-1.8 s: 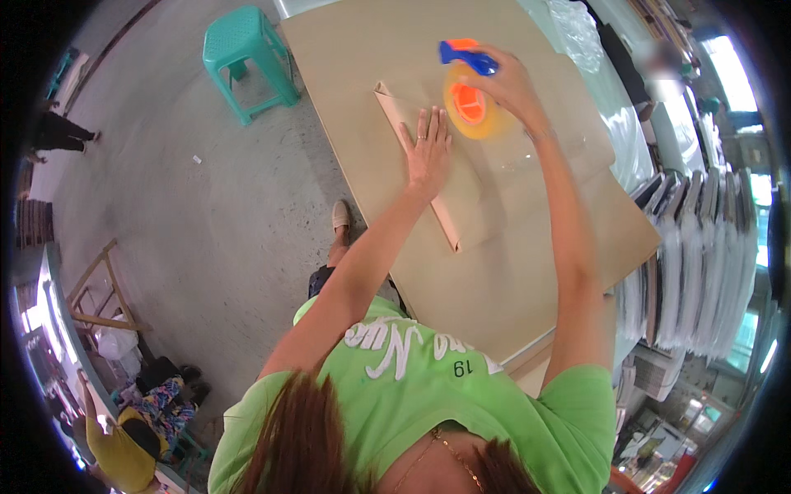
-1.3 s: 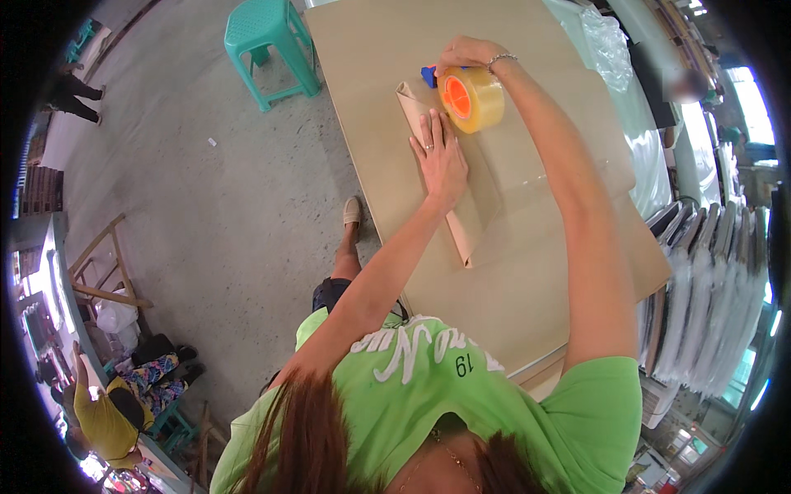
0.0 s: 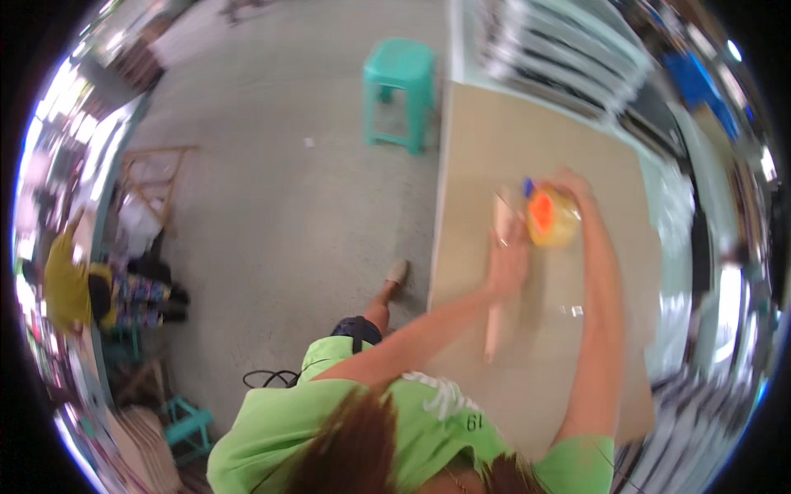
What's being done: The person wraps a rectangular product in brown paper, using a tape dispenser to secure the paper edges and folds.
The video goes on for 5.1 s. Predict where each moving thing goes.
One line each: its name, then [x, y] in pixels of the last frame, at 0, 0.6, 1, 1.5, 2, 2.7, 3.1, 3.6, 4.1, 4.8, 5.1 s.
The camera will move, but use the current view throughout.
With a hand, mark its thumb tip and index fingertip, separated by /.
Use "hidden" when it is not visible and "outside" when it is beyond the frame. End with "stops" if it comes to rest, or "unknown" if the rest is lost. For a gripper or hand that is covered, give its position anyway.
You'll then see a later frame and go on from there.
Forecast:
blue and orange tape dispenser: [549, 212] [555, 269] [548, 288] [553, 280] [551, 256] [546, 248] [547, 251] [552, 308] [543, 360] [524, 400] [542, 385]
brown paper-wrapped rectangular package: [569, 278] [566, 298] [571, 287] [572, 289] [572, 289] [572, 289] [565, 289] [565, 293] [565, 287] [565, 286] [565, 276]
left hand: [522, 254]/[524, 228] [523, 251]/[524, 224] [524, 253]/[529, 227] [559, 241]/[552, 255] [548, 236]/[544, 236] [531, 207]/[527, 204] [508, 256]/[498, 223] [519, 268]/[505, 235] [515, 311]/[508, 278] [516, 313]/[514, 283] [520, 348]/[535, 333]
right hand: [537, 184]/[549, 186] [547, 238]/[549, 234] [539, 291]/[559, 268] [543, 292]/[561, 269] [540, 270]/[552, 252] [541, 232]/[545, 231] [540, 225]/[542, 227] [544, 284]/[549, 287] [538, 340]/[541, 334] [515, 399]/[527, 382] [528, 362]/[538, 361]

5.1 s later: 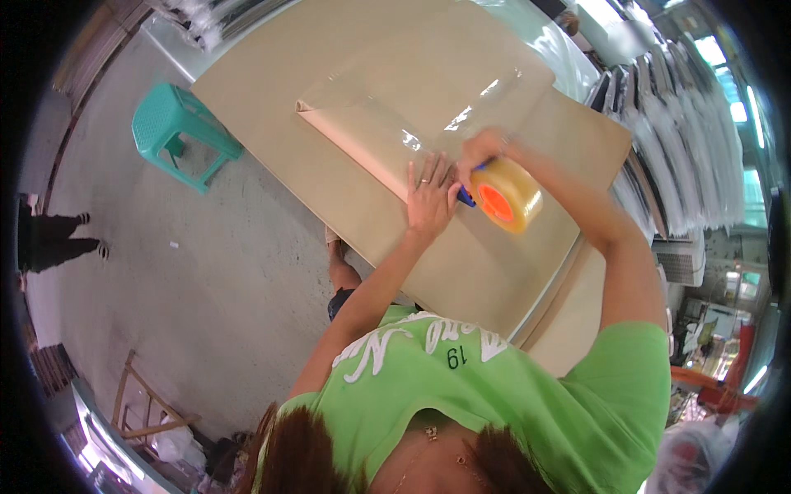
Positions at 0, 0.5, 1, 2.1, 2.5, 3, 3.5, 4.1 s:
blue and orange tape dispenser: [499, 196] [531, 240] [529, 259] [533, 247] stops
brown paper-wrapped rectangular package: [430, 101] [423, 102] [437, 105] [405, 95] [420, 90] [413, 106] [407, 102] [406, 102]
left hand: [456, 187]/[453, 164] [472, 207]/[478, 178] [341, 80]/[340, 70] [439, 19]/[449, 18] [324, 77]/[317, 58] [342, 108]/[329, 95] [371, 28]/[375, 30] [270, 89]/[315, 80]
right hand: [471, 190]/[479, 181] [540, 217]/[530, 217] [549, 272]/[549, 268] [285, 105]/[312, 113] [483, 105]/[486, 99] [504, 100]/[507, 110] [438, 171]/[444, 183] [416, 212]/[420, 155]

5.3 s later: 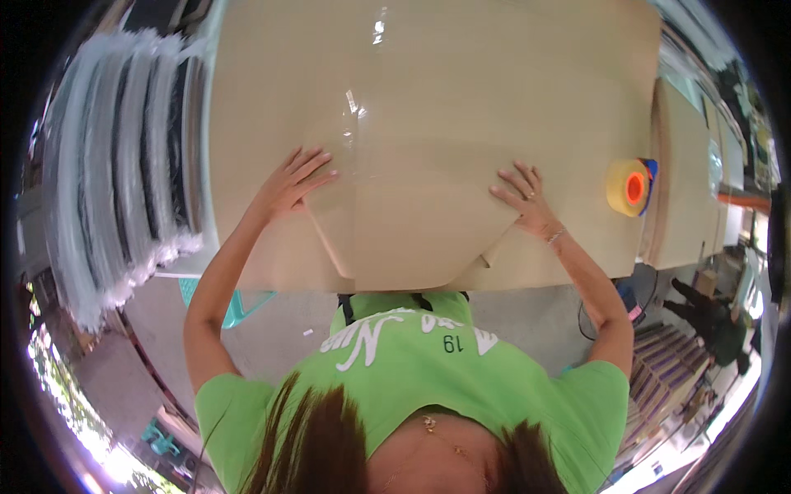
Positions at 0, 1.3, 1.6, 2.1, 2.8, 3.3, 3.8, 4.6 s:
brown paper-wrapped rectangular package: [418, 123] [413, 121] [418, 128] [427, 117] [431, 116] [422, 128] [420, 106] [420, 107]
left hand: [308, 210]/[335, 173] [346, 251]/[351, 221] [361, 256]/[368, 220] [357, 282]/[349, 267] [323, 178]/[332, 186] [357, 244]/[369, 248] [396, 2]/outside [385, 218]/[403, 188]
right hand: [509, 214]/[486, 190] [495, 253]/[490, 229] [468, 260]/[453, 234] [426, 307]/[419, 295] [520, 180]/[501, 192] [465, 261]/[458, 272] [508, 24]/[515, 1] [426, 202]/[412, 170]

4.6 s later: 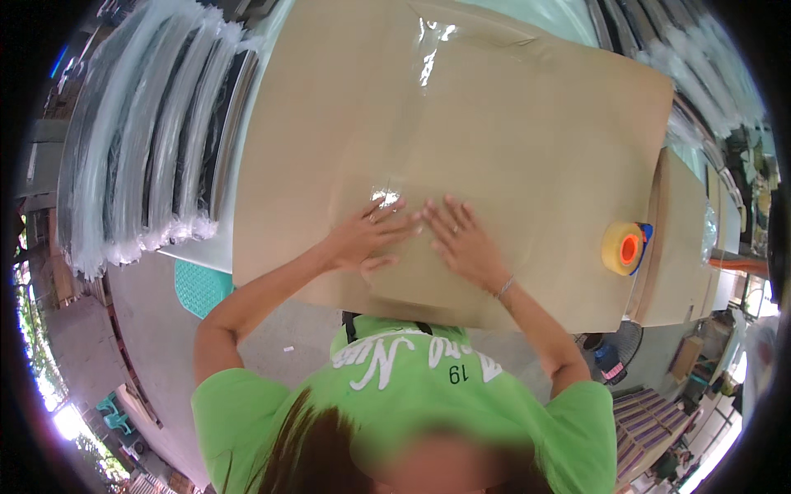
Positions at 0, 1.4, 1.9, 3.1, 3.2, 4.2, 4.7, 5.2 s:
brown paper-wrapped rectangular package: [447, 154] [452, 163] [445, 159] [430, 148] [430, 146] [443, 145] [459, 142] [458, 143]
left hand: [398, 250]/[419, 225] [451, 242]/[476, 215] [451, 251]/[475, 217] [353, 220]/[361, 180] [349, 211]/[353, 179] [376, 253]/[391, 244] [383, 222]/[382, 215] [392, 211]/[386, 205]
right hand: [437, 241]/[430, 210] [475, 237]/[484, 196] [480, 256]/[487, 212] [433, 237]/[449, 191] [435, 237]/[449, 191] [450, 238]/[447, 192] [524, 264]/[525, 225] [482, 236]/[489, 233]

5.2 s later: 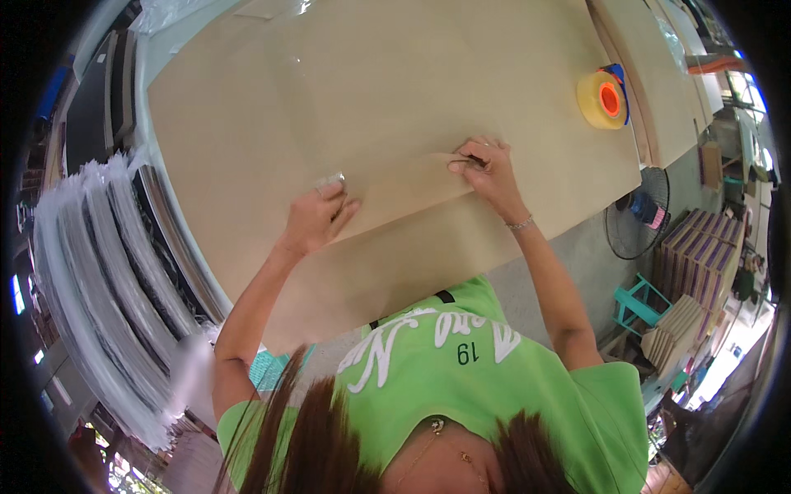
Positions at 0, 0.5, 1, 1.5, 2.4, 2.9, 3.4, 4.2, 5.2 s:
blue and orange tape dispenser: [603, 99] [603, 99] [603, 99] [603, 99] [603, 99] [603, 99] [594, 90] [294, 195] [379, 186]
brown paper-wrapped rectangular package: [371, 99] [382, 101] [385, 103] [366, 114] [359, 107] [363, 131] [420, 68] [404, 129] [398, 127]
left hand: [355, 203]/[346, 201] [367, 184]/[356, 188] [366, 184]/[356, 187] [338, 232]/[337, 208] [415, 204]/[385, 174] [402, 198]/[366, 175] [370, 176]/[332, 174] [359, 179]/[327, 195] [356, 179]/[323, 194]
right hand: [455, 169]/[460, 162] [502, 171]/[510, 136] [502, 171]/[493, 160] [458, 149]/[471, 150] [453, 127]/[460, 108] [552, 52]/[578, 34] [594, 89]/[598, 81] [269, 231]/[256, 217] [337, 191]/[308, 182]

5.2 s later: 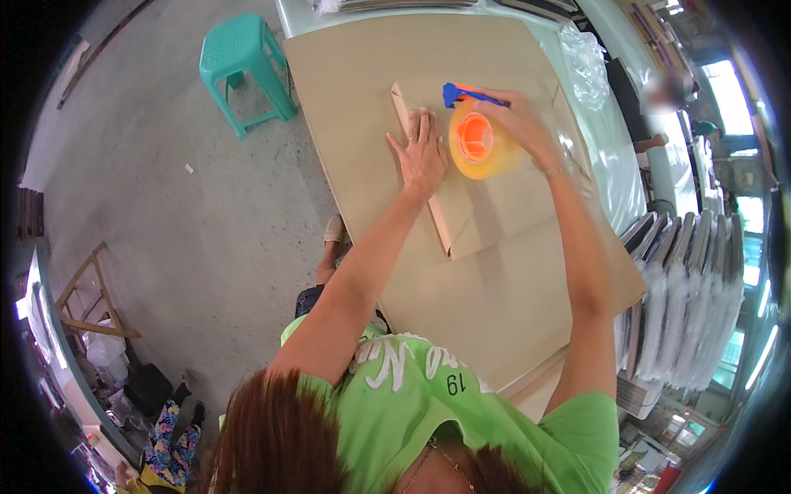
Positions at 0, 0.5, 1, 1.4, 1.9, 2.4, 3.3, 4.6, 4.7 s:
blue and orange tape dispenser: [478, 132] [464, 154] [466, 149] [462, 142] [460, 133] [456, 136] [497, 271] [511, 318] [511, 321]
left hand: [440, 139]/[431, 114] [433, 125]/[430, 111] [460, 117]/[457, 125] [451, 104]/[443, 108] [432, 85]/[428, 86] [422, 133]/[403, 113] [452, 205]/[433, 179] [466, 195]/[475, 166] [445, 134]/[447, 108]
right hand: [476, 108]/[473, 96] [472, 160]/[477, 136] [470, 163]/[476, 137] [461, 154]/[469, 130] [451, 117]/[455, 108] [443, 113]/[442, 112] [490, 268]/[489, 245] [525, 333]/[528, 322] [522, 335]/[529, 335]

